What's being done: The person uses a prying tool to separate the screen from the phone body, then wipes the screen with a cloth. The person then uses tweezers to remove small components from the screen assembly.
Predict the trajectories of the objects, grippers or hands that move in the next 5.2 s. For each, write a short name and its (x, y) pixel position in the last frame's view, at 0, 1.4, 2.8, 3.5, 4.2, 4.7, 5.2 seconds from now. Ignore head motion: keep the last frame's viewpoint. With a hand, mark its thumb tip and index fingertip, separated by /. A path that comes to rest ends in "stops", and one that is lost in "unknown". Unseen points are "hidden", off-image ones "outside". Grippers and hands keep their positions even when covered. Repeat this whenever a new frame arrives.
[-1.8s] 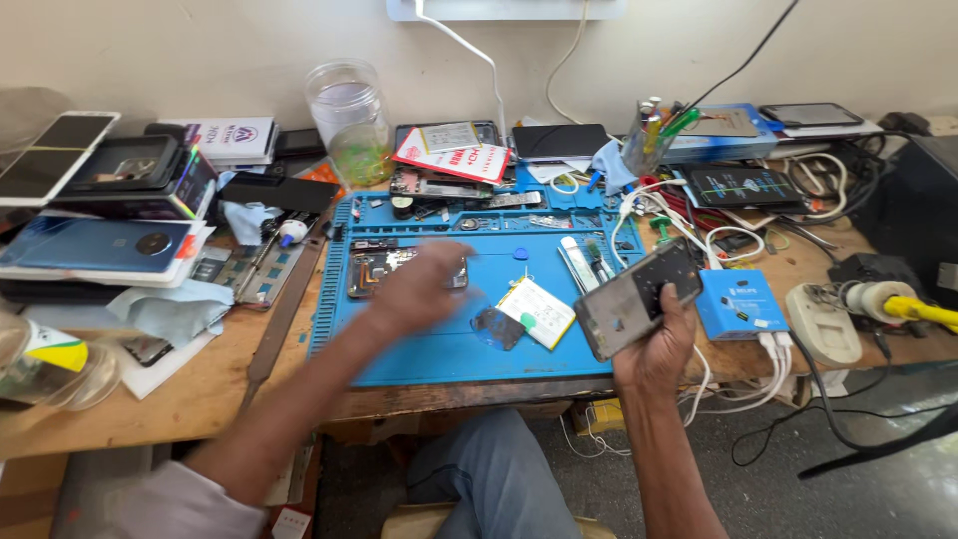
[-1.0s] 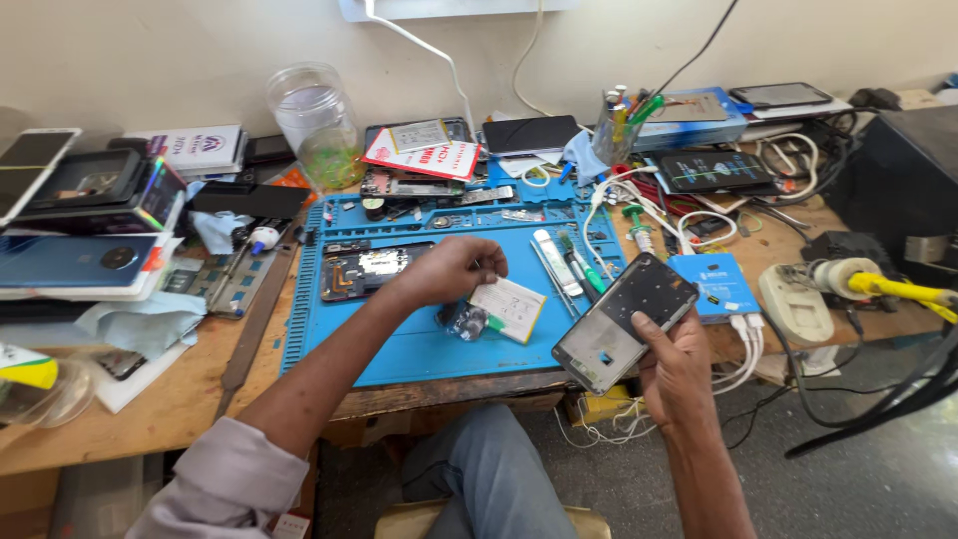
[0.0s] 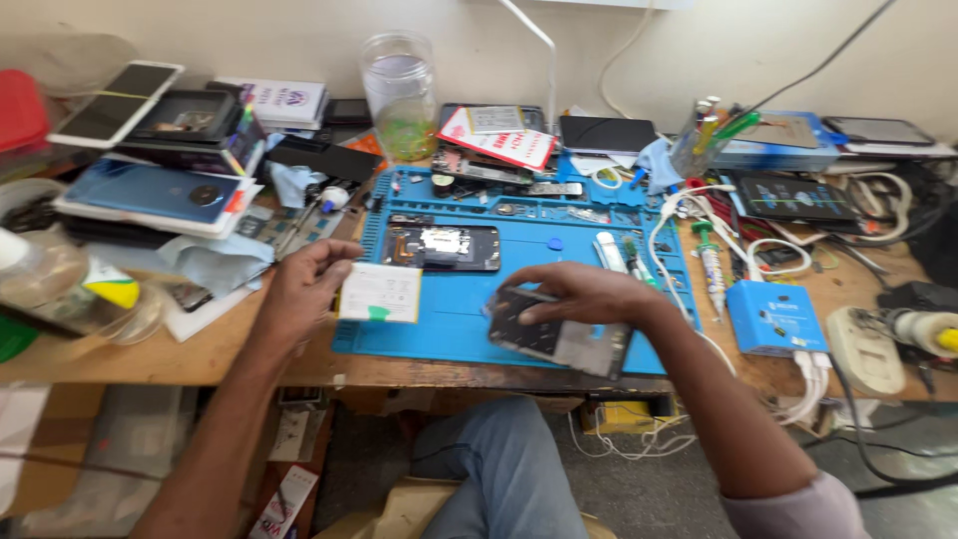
black and silver phone frame: (558, 332) (513, 314) (515, 312) (511, 321) (533, 312) (512, 325) (504, 326)
green toothbrush: (639, 266) (639, 266) (465, 312) (576, 294) (607, 354) (490, 366) (604, 338)
left hand: (352, 262)/(363, 252) (468, 350)/(462, 272) (469, 357)/(445, 260) (468, 360)/(446, 272) (487, 324)/(520, 249) (479, 374)/(468, 284) (476, 373)/(461, 292)
right hand: (520, 322)/(498, 291) (691, 255)/(706, 234) (516, 344)/(486, 310) (602, 326)/(585, 299) (623, 394)/(611, 357) (522, 405)/(501, 357) (601, 382)/(588, 342)

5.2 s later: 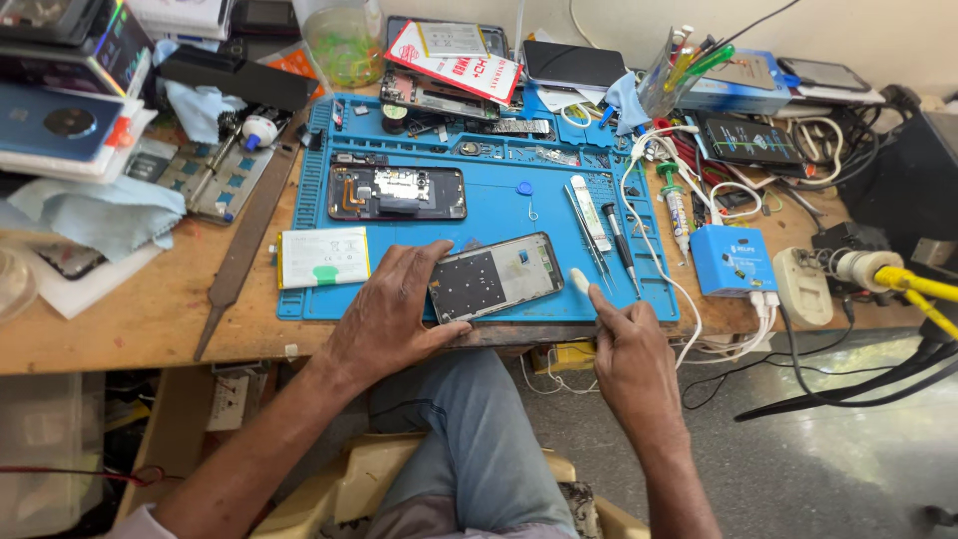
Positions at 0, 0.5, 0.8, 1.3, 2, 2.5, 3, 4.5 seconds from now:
black and silver phone frame: (494, 279) (494, 283) (491, 282) (499, 282) (512, 263) (523, 257) stops
green toothbrush: (584, 286) (550, 259) (593, 282) (683, 267) stops
metal tweezers: (587, 238) (587, 238) (587, 238) (584, 227) (652, 316) (627, 328) (623, 328) (630, 332)
left hand: (463, 331)/(445, 242) (465, 330)/(443, 242) (464, 324)/(438, 243) (465, 320)/(445, 243) (507, 298)/(527, 263) (517, 298)/(533, 260) (517, 294)/(528, 262) (518, 295)/(520, 268)
right hand: (590, 331)/(576, 292) (579, 301)/(563, 268) (625, 307)/(602, 277) (591, 263)/(598, 240) (612, 302)/(616, 294) (595, 306)/(598, 289) (588, 306)/(590, 290) (586, 302)/(592, 287)

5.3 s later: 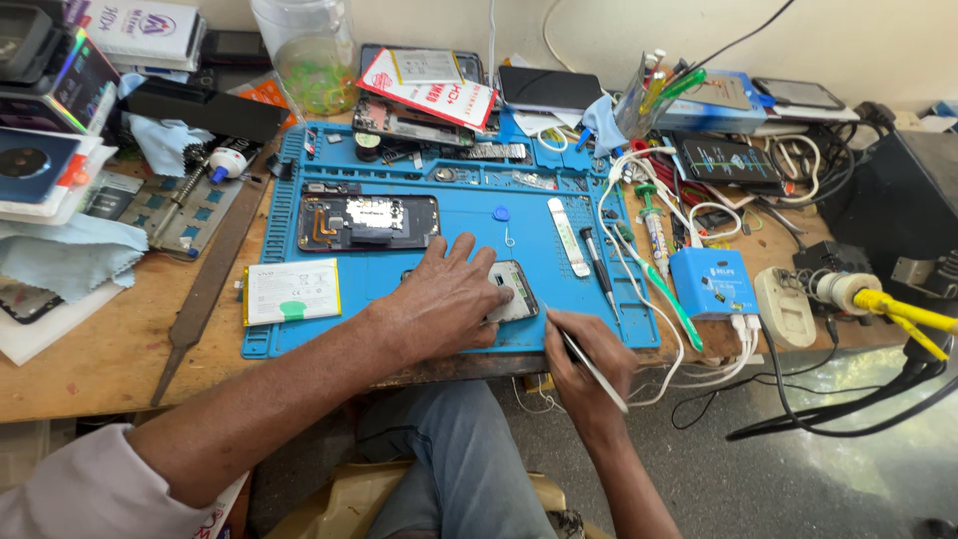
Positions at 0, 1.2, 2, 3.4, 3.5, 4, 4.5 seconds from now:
metal tweezers: (588, 364) (587, 353) (573, 348) (562, 332) (569, 355) (571, 344) (598, 365)
right hand: (548, 325)/(550, 310) (547, 318)/(550, 303) (537, 317)/(540, 302) (526, 306)/(529, 288) (530, 306)/(534, 287) (532, 308)/(536, 293) (552, 331)/(552, 316)

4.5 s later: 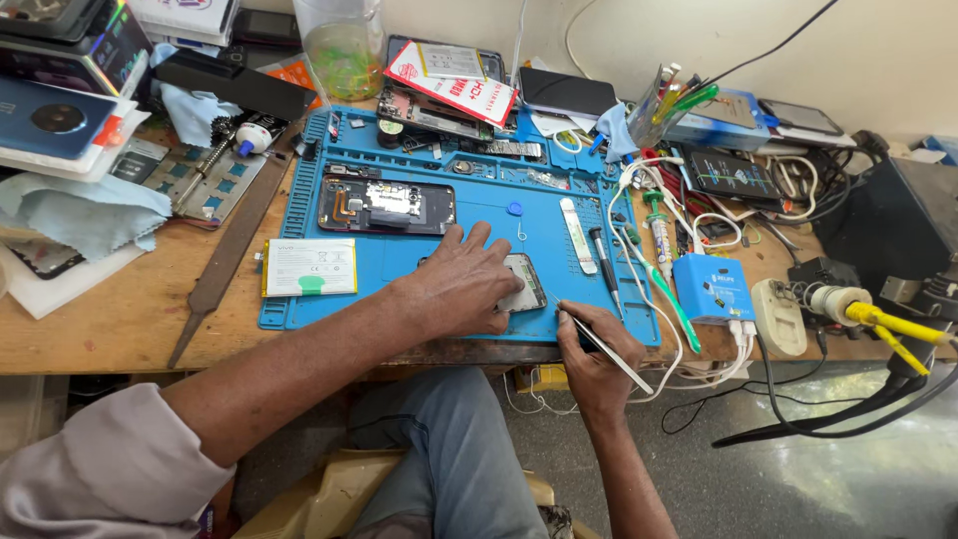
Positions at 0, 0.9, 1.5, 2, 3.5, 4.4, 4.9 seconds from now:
black and silver phone frame: (512, 284) (517, 284) (523, 284) (523, 286) (511, 288) (488, 277) (488, 277)
metal tweezers: (608, 350) (612, 353) (616, 354) (609, 351) (642, 313) (595, 287) (595, 287)
light blue cloth: (617, 130) (617, 130) (617, 130) (617, 130) (617, 130) (617, 130) (626, 104)
left hand: (492, 322)/(507, 292) (494, 324)/(498, 295) (495, 323)/(493, 294) (498, 326)/(496, 298) (495, 324)/(510, 290) (427, 394)/(433, 353) (378, 405)/(387, 373)
right hand: (565, 316)/(567, 302) (567, 314)/(566, 305) (571, 315)/(571, 308) (564, 313)/(566, 305) (612, 301)/(600, 313) (678, 180)/(669, 171) (638, 109)/(640, 98)

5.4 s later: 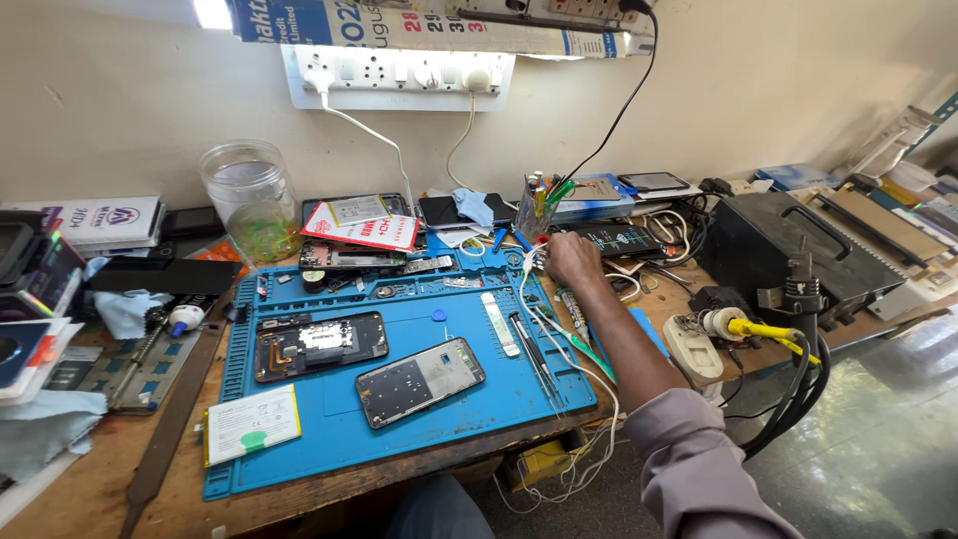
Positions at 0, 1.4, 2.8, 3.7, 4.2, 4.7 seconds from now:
small grey wiping scrap: hidden hidden (278, 460) outside outside outside
left hand: outside/(331, 528) outside outside outside outside outside
right hand: (548, 257)/(548, 257) (446, 410)/(440, 383) (297, 463)/(286, 446) outside outside outside

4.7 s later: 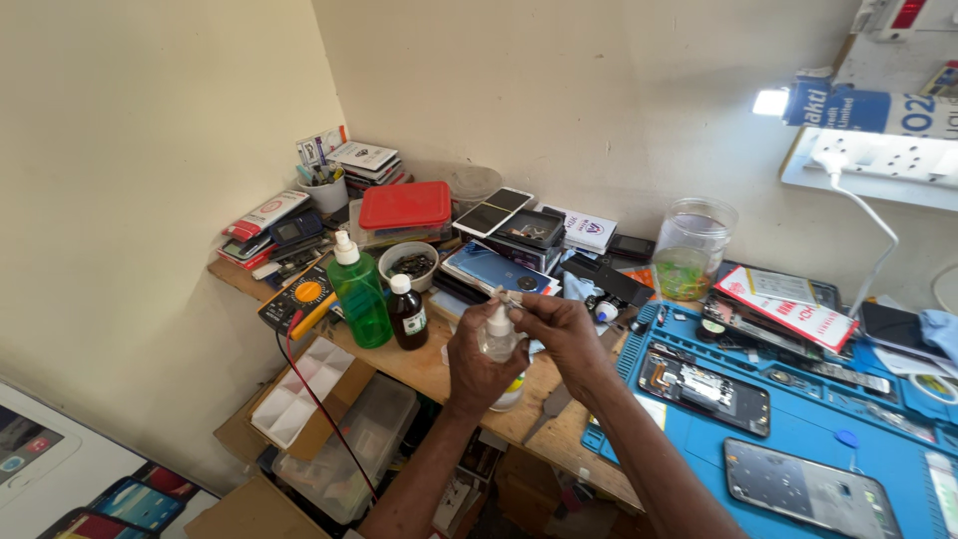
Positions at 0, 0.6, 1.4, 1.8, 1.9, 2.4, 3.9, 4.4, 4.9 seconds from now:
black and silver phone frame: (808, 491) (817, 507) (821, 512) (827, 512) (823, 509) (824, 514) (815, 525) stops
small grey wiping scrap: (512, 299) outside outside (907, 536) (889, 495) outside outside outside (856, 483)
left hand: (527, 342)/(493, 299) outside/(841, 502) outside/(855, 513) outside/(855, 511) outside/(853, 514) outside/(853, 516) (853, 531)/(842, 483) stops
right hand: (513, 315)/(505, 303) outside (917, 533)/outside (912, 520)/(920, 527) (909, 509)/(920, 520) outside outside outside (868, 490)/(877, 494)

